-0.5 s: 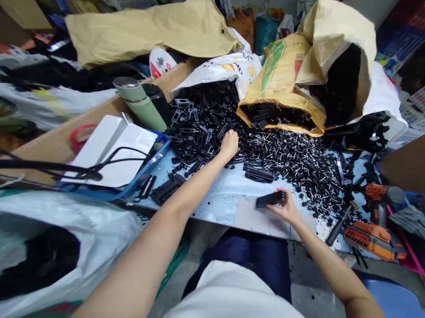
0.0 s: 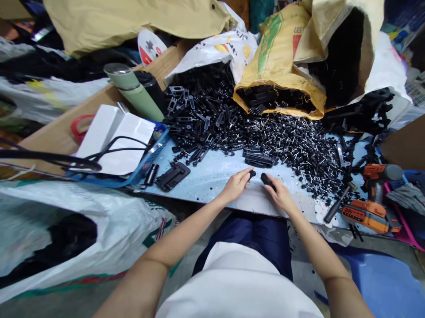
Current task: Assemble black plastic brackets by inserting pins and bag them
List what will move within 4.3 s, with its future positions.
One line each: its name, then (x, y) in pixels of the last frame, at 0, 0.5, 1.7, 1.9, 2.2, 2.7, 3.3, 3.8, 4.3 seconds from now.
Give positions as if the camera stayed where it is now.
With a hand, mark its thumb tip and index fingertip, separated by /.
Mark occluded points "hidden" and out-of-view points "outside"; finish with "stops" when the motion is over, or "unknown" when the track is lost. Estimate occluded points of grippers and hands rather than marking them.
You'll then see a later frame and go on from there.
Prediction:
long black plastic bracket arm: (268, 182) (268, 183) (282, 192) (279, 186) (280, 204) (280, 203) (283, 199) stops
short black plastic link: (251, 174) (260, 178) hidden hidden hidden hidden (248, 198) stops
left hand: (250, 173)/(254, 167) (259, 180)/(263, 171) (249, 194)/(257, 187) (256, 194)/(260, 189) (263, 200)/(263, 190) (265, 207)/(263, 194) (239, 165)/(238, 163) (243, 182)/(245, 179) (244, 189)/(249, 184)
right hand: (264, 185)/(262, 174) (267, 186)/(262, 169) (283, 194)/(275, 189) (279, 188)/(281, 184) (271, 208)/(274, 206) (270, 203)/(273, 200) (283, 164)/(280, 165) (284, 174)/(280, 170) (286, 179)/(280, 177)

